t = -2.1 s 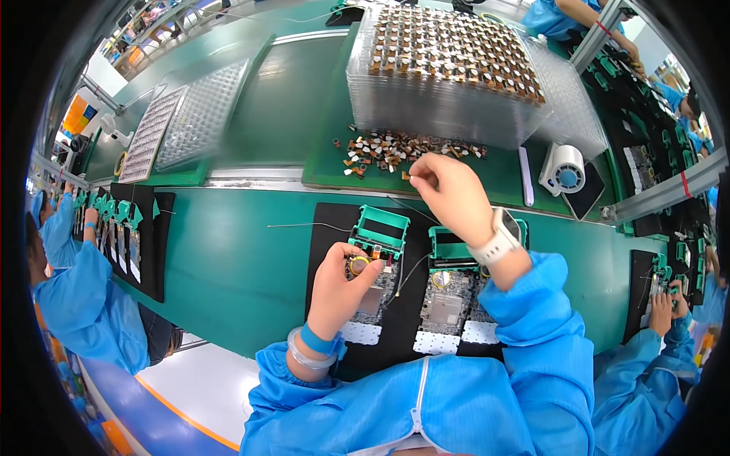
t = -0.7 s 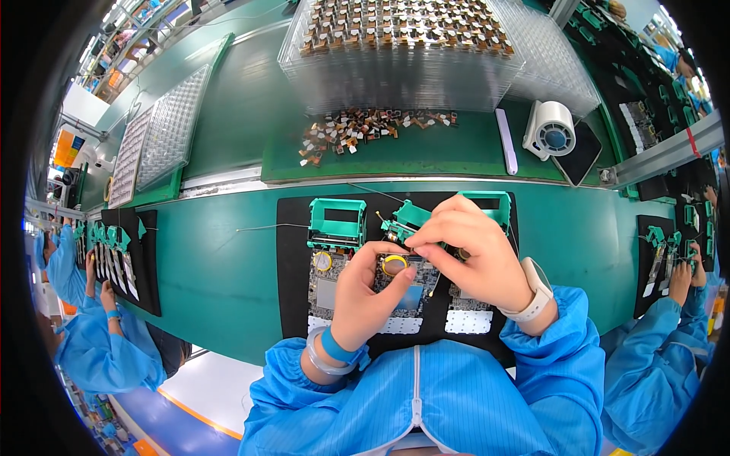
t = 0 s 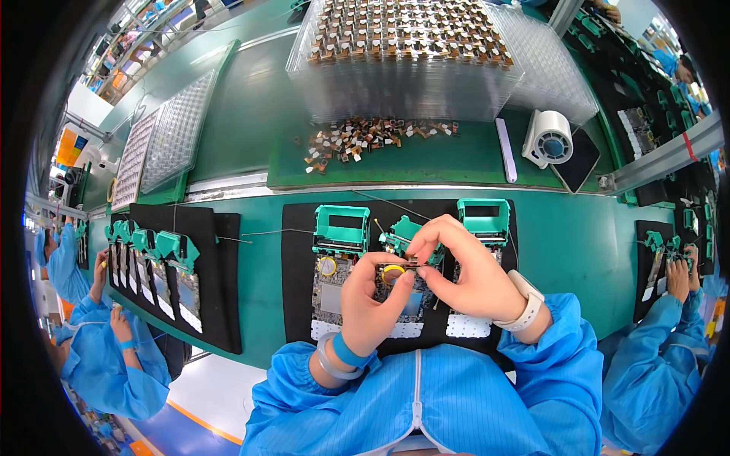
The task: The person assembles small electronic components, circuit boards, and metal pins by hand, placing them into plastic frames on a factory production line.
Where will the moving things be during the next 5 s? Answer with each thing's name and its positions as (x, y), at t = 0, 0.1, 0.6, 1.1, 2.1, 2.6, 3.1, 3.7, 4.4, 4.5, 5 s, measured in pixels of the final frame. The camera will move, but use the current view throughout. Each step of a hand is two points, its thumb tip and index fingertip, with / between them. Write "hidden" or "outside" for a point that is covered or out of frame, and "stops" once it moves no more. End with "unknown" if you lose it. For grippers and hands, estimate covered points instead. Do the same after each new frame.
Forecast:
circuit board with green frame: (336, 274) (336, 274) (336, 274) (336, 274) (336, 274) (336, 274) (336, 274) (336, 274) (336, 274) (336, 274) (541, 259)
circuit board with green frame: (405, 277) (405, 276) (402, 270) (400, 268) (400, 268) (400, 268) (400, 268) (400, 268) (400, 268) (400, 268) (571, 278)
circuit board with green frame: (476, 268) (476, 268) (476, 268) (476, 268) (481, 276) (480, 277) (470, 283) (472, 275) (463, 272) (463, 272) (599, 279)
black foam tray: (397, 283) (397, 283) (397, 283) (397, 283) (397, 283) (397, 283) (397, 283) (397, 283) (400, 281) (397, 283) (547, 286)
small flex-cable component: (414, 262) (414, 261) (407, 247) hidden hidden hidden hidden hidden hidden hidden hidden
small flex-cable component: hidden hidden hidden (391, 130) (482, 256) (482, 260) (482, 270) (478, 252) hidden hidden hidden
left hand: (409, 276)/(401, 260) (410, 276)/(401, 260) (411, 272)/(388, 247) (475, 316)/(468, 294) (478, 280)/(473, 260) (478, 282)/(470, 264) (474, 282)/(465, 269) (473, 278)/(460, 249) (332, 292)/(320, 269) (298, 289)/(283, 272) (474, 323)/(479, 286)
right hand: (427, 271)/(414, 251) (427, 270)/(415, 251) (392, 169)/(389, 154) (393, 144)/(394, 142) (496, 264)/(492, 255) (495, 265)/(491, 258) (486, 281)/(490, 262) (488, 248)/(498, 213) (483, 258)/(506, 203) (487, 265)/(508, 215) (493, 310)/(503, 268)

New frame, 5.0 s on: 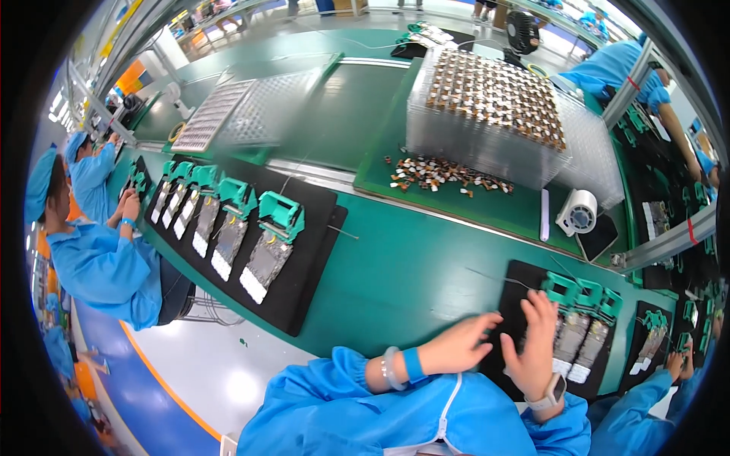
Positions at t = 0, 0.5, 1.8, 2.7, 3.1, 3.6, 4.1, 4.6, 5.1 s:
circuit board with green frame: (554, 306) (591, 335) stops
circuit board with green frame: (574, 327) (605, 345) stops
circuit board with green frame: (595, 335) (619, 351) stops
black foam tray: (553, 331) (590, 338) stops
circuit board with green frame: (208, 219) (208, 219) (276, 211) (419, 286) (413, 272) stops
circuit board with green frame: (232, 228) (232, 228) (333, 245) (465, 308) stops
circuit board with green frame: (271, 246) (271, 246) (409, 282) (515, 321) stops
black foam tray: (260, 237) (260, 237) (339, 257) (456, 301) stops
small flex-cable component: hidden hidden hidden hidden (457, 199) (446, 201) (419, 252) (420, 254) (421, 257)
left hand: (489, 347)/(501, 317) (235, 288)/(219, 276) (281, 306)/(283, 277) (426, 283)/(405, 271) (416, 274)/(412, 256) (416, 269)/(411, 253) (417, 271)/(412, 257) stops
right hand: (507, 338)/(525, 303) (546, 326)/(547, 297) (483, 322)/(482, 292) (485, 235)/(490, 219) (464, 199)/(464, 195) (451, 208)/(451, 200) (429, 256)/(425, 249) (430, 258)/(425, 249) (427, 267)/(423, 249)

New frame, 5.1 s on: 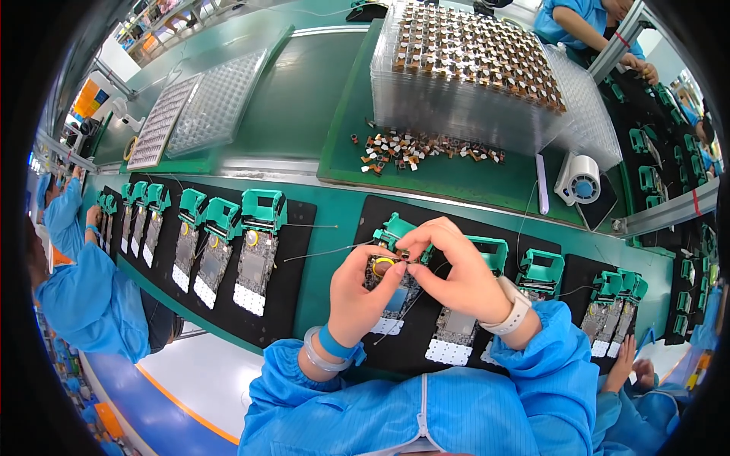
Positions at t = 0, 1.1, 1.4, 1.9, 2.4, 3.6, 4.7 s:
circuit board with green frame: (462, 308) (462, 308) (466, 295) (461, 280) (460, 281) (452, 286) (451, 285)
small flex-cable component: hidden (431, 178) (468, 237) (465, 263) (464, 267) (461, 273) hidden
left hand: (402, 270)/(395, 258) (458, 306)/(442, 286) (468, 304)/(448, 278) (459, 286)/(453, 268) (460, 288)/(454, 269) (456, 285)/(450, 273) (486, 314)/(485, 293)
right hand: (414, 267)/(405, 249) (438, 185)/(435, 175) (475, 244)/(469, 233) (476, 268)/(470, 258) (472, 272)/(467, 262) (468, 284)/(462, 264) (526, 232)/(527, 221)

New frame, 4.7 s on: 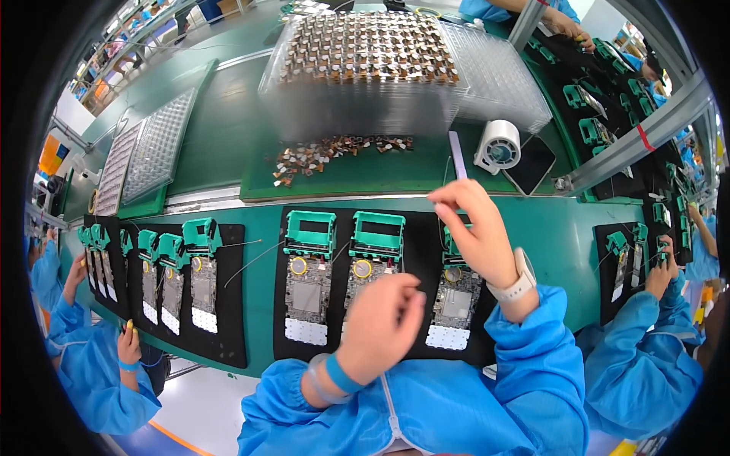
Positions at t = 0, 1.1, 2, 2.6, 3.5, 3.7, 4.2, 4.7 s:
circuit board with green frame: (308, 276) (308, 276) (308, 276) (308, 276) (316, 282) (334, 283) (187, 254) (187, 254)
circuit board with green frame: (373, 274) (373, 274) (373, 274) (373, 274) (388, 280) (408, 280) (362, 278) (362, 278)
circuit board with green frame: (457, 287) (444, 283) (438, 287) (448, 279) (457, 275) (472, 273) (421, 281) (421, 281)
black foam tray: (382, 285) (382, 285) (382, 285) (382, 285) (392, 283) (404, 285) (358, 287) (358, 287)
circuit board with green frame: (148, 276) (148, 276) (148, 276) (148, 276) (165, 279) (173, 283) (181, 283) (182, 271)
circuit board with green frame: (171, 283) (171, 283) (171, 283) (171, 283) (192, 286) (197, 290) (178, 290) (178, 290)
circuit board with green frame: (203, 275) (203, 275) (203, 275) (203, 275) (236, 277) (235, 280) (202, 271) (202, 271)
black foam tray: (188, 287) (188, 287) (188, 287) (188, 287) (220, 293) (223, 293) (215, 289) (215, 289)
small flex-cable component: (433, 202) (453, 265) (450, 275) hidden hidden hidden hidden hidden
left hand: (415, 301)/(408, 279) (449, 288)/(444, 268) (446, 289)/(439, 276) (294, 291)/(285, 272) (140, 272)/(141, 288) (146, 276)/(145, 291) (155, 276)/(148, 281) (175, 271)/(169, 263)
right hand: (438, 210)/(436, 199) (462, 267)/(457, 259) (458, 284)/(459, 266) (461, 266)/(470, 234) (491, 256)/(498, 238) (504, 264)/(509, 245) (244, 218)/(242, 198) (255, 161)/(260, 156)

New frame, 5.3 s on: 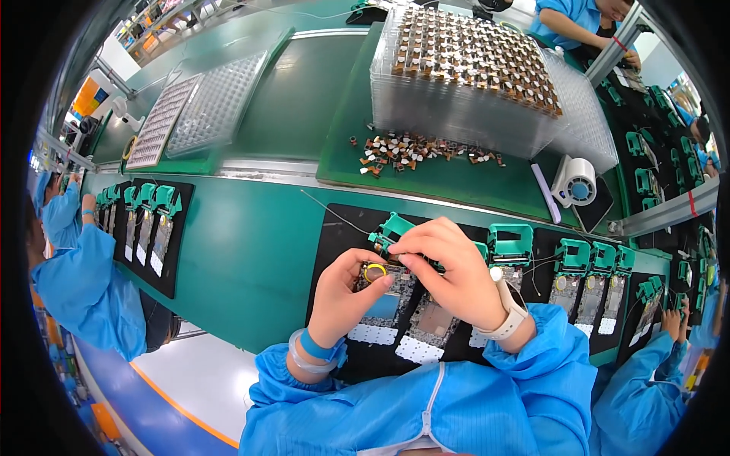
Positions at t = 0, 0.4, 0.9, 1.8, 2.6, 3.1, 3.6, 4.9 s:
circuit board with green frame: (383, 280) (386, 281) (385, 282) (370, 275) stops
circuit board with green frame: (435, 310) (435, 310) (435, 310) (435, 310) (446, 300) (442, 290) (446, 291) (449, 284)
small flex-cable component: (392, 255) (391, 264) (392, 269) (374, 256) hidden hidden hidden hidden
small flex-cable component: hidden hidden hidden hidden (492, 190) (454, 274) (456, 275) (453, 270)
left hand: (391, 280)/(383, 262) (392, 283)/(384, 266) (390, 282)/(382, 266) (376, 270)/(359, 256) (445, 305)/(426, 288) (447, 293)/(443, 276) (448, 295)/(443, 276) (447, 289)/(435, 269)
right hand: (407, 260)/(400, 249) (402, 267)/(398, 260) (403, 276)/(394, 261) (464, 184)/(464, 168) (494, 193)/(493, 183) (464, 280)/(461, 270) (467, 280)/(464, 270) (462, 352)/(454, 363)

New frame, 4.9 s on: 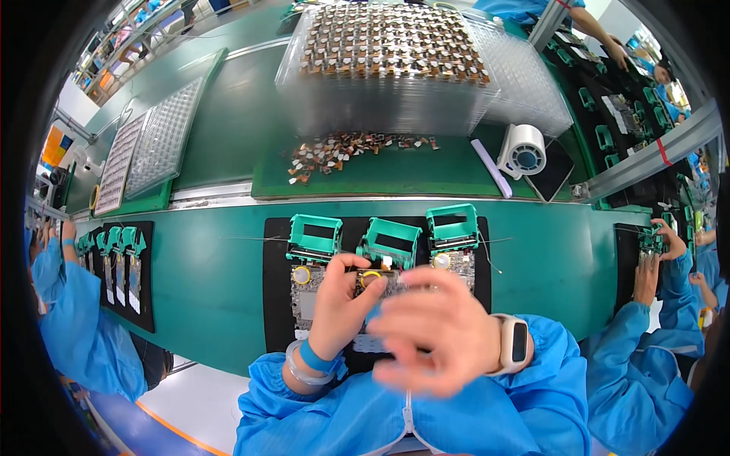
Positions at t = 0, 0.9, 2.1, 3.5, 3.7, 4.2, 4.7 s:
circuit board with green frame: (310, 279) (310, 279) (310, 279) (310, 279) (310, 279) (310, 279) (437, 277)
circuit board with green frame: (382, 279) (383, 284) (379, 280) (379, 280) (379, 280) (379, 280) (493, 284)
circuit board with green frame: (453, 264) (453, 264) (449, 283) (449, 287) (448, 285) (442, 282) (533, 288)
black foam tray: (376, 291) (376, 291) (376, 291) (376, 291) (376, 291) (379, 289) (456, 281)
small flex-cable component: hidden hidden (471, 249) (463, 273) (460, 274) hidden hidden
left hand: (382, 285)/(367, 265) (373, 277)/(364, 261) (455, 286)/(445, 257) (456, 287)/(450, 272) (456, 288)/(449, 272) (343, 283)/(339, 270) (356, 290)/(356, 269)
right hand: (393, 351)/(373, 365) (409, 173)/(408, 159) (478, 254)/(476, 242) (466, 283)/(467, 266) (467, 281)/(468, 264) (459, 267)/(466, 236) (398, 339)/(380, 324)

